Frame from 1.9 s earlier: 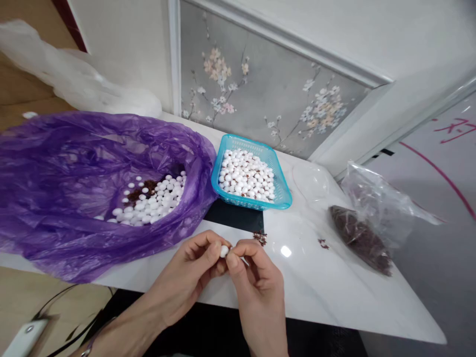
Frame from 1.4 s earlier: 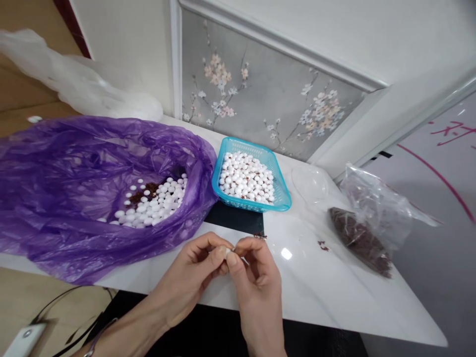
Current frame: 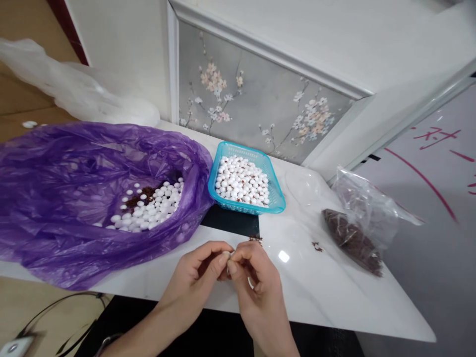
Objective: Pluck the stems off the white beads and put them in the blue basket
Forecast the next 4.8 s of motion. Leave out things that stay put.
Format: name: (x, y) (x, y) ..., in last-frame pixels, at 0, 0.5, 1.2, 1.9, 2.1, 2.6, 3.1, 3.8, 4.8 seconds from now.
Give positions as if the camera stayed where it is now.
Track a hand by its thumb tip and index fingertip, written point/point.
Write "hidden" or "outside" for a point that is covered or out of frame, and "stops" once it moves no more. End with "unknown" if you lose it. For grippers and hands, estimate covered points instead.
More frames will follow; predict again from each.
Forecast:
white bead: hidden hidden hidden hidden hidden hidden (178, 231) (206, 253) (204, 258)
thin metal pin tool: hidden hidden (281, 256) (244, 247) (241, 249) (232, 254) (220, 260) hidden hidden
left hand: (230, 255)/(236, 257) (225, 247)/(229, 252) (250, 195)/(253, 190) (207, 231)/(214, 231) (169, 218)/(177, 212) (144, 215)/(157, 214) (182, 236)/(182, 226) (205, 252)/(212, 243) (203, 249)/(208, 261)
right hand: (233, 261)/(230, 271) (307, 243)/(305, 248) (287, 255)/(280, 251) (248, 248)/(241, 247) (244, 249)/(238, 252) (239, 260)/(236, 256) (225, 262)/(224, 263) (221, 264)/(218, 270) (211, 266)/(209, 273)

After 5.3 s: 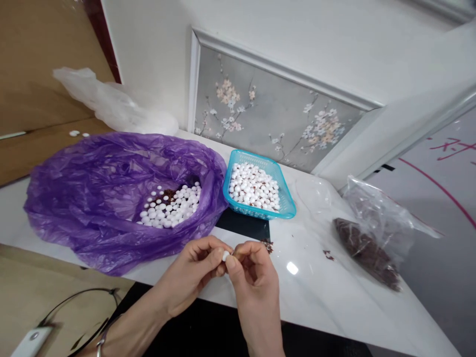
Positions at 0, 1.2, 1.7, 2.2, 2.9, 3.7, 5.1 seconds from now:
white bead: (225, 256) (252, 226) hidden hidden hidden hidden hidden
white bead: hidden hidden hidden hidden (225, 229) (237, 244) (239, 254)
left hand: (227, 250)/(231, 254) (254, 223)/(259, 231) (232, 185)/(237, 174) (177, 197)/(188, 193) (226, 228)/(227, 227) (237, 242)/(238, 240) (241, 249)/(243, 251)
right hand: (231, 254)/(235, 260) (241, 262)/(234, 265) (234, 266)/(230, 269) (230, 268)/(224, 274) (256, 261)/(251, 252) (282, 241)/(277, 242) (247, 257)/(245, 268)

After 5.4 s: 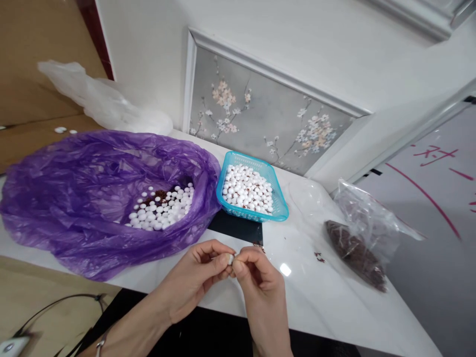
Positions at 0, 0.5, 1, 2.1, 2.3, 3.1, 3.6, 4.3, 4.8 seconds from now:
white bead: (231, 259) (230, 257) (230, 254) (235, 244) hidden hidden hidden hidden hidden
white bead: hidden hidden hidden hidden hidden hidden (220, 234) (235, 256) (230, 253)
thin metal pin tool: hidden hidden hidden hidden hidden hidden hidden (267, 243) (241, 257)
left hand: (232, 255)/(233, 255) (231, 255)/(233, 257) (232, 253)/(232, 255) (244, 247)/(245, 240) (263, 208)/(265, 185) (176, 194)/(185, 194) (220, 234)/(222, 237) (238, 250)/(240, 260) (230, 252)/(232, 250)
right hand: (236, 260)/(234, 271) (232, 260)/(234, 262) (230, 255)/(236, 257) (265, 262)/(262, 265) (261, 267)/(260, 267) (276, 260)/(268, 260) (265, 238)/(257, 239) (275, 232)/(271, 238) (245, 260)/(247, 258)

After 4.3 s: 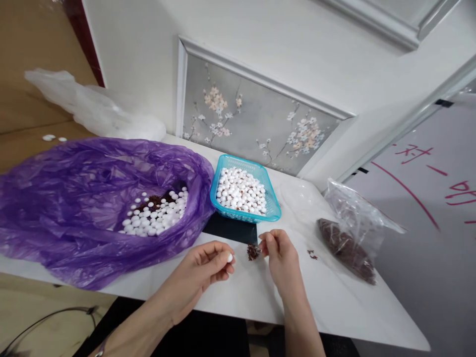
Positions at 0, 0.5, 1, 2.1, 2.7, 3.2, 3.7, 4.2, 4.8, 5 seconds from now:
white bead: (230, 258) (225, 256) (223, 256) (220, 252) (220, 251) (220, 251) (218, 256) hidden hidden hidden
thin metal pin tool: (261, 244) (235, 259) hidden hidden hidden hidden hidden hidden hidden hidden
left hand: (232, 252)/(235, 262) (224, 254)/(226, 252) (224, 255)/(225, 253) (222, 254)/(218, 250) (221, 254)/(217, 252) (221, 254)/(223, 246) (224, 264)/(220, 255) (254, 200)/(248, 177) (181, 197)/(180, 195) (182, 197)/(181, 198)
right hand: (268, 233)/(265, 239) (239, 262)/(241, 260) (231, 258)/(231, 274) (227, 253)/(226, 262) (225, 250)/(226, 252) (257, 251)/(253, 255) (252, 262)/(248, 269) (247, 270)/(245, 271) (242, 272)/(237, 280) (242, 272)/(239, 279)

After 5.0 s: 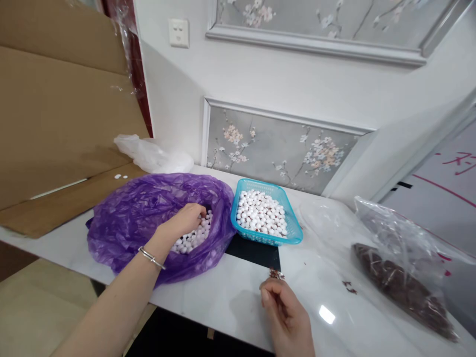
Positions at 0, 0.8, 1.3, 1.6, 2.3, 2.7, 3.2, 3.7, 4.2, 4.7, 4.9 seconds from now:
white bead: hidden (201, 223) (231, 253) (250, 269) (245, 272) (246, 274) (246, 272) (246, 273) (246, 276) (242, 266) (240, 269)
thin metal pin tool: hidden (302, 283) (290, 275) (286, 276) hidden hidden hidden hidden hidden hidden hidden
left hand: (210, 217)/(209, 217) (205, 226)/(203, 225) (233, 258)/(232, 245) (248, 274)/(251, 264) (244, 268)/(249, 265) (245, 272)/(251, 263) (248, 270)/(250, 274) (247, 274)/(246, 270) (248, 277)/(246, 276) (244, 270)/(247, 264) (246, 276)/(244, 267)
right hand: (265, 290)/(263, 298) (300, 282)/(295, 277) (290, 273)/(286, 277) (294, 273)/(291, 277) (255, 287)/(257, 284) (259, 281)/(257, 285) (253, 280)/(253, 287) (250, 278)/(251, 286) (251, 277)/(256, 280) (258, 278)/(254, 280) (253, 283)/(250, 287)

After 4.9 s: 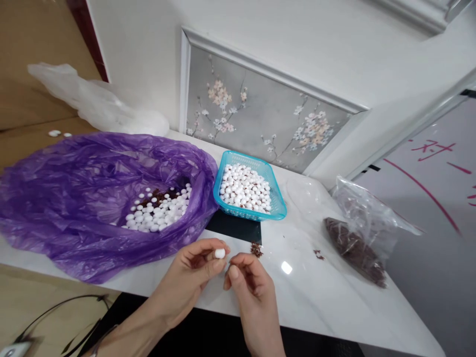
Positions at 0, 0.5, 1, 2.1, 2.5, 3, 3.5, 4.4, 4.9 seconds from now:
white bead: (219, 253) (235, 211) hidden hidden hidden hidden hidden hidden hidden
white bead: hidden hidden hidden hidden (207, 225) (232, 258) (231, 258) (227, 258) (226, 257)
left hand: (226, 260)/(224, 251) (241, 221)/(238, 202) (194, 191)/(206, 185) (185, 200)/(192, 202) (208, 229)/(209, 218) (234, 256)/(237, 255) (233, 257)/(235, 251) (230, 255)/(231, 258) (230, 255)/(229, 257)
right hand: (233, 265)/(229, 269) (227, 268)/(223, 274) (223, 278)/(221, 277) (272, 255)/(266, 252) (268, 253)/(261, 255) (267, 252)/(262, 252) (262, 256)/(258, 262) (239, 264)/(232, 270) (239, 262)/(230, 273)

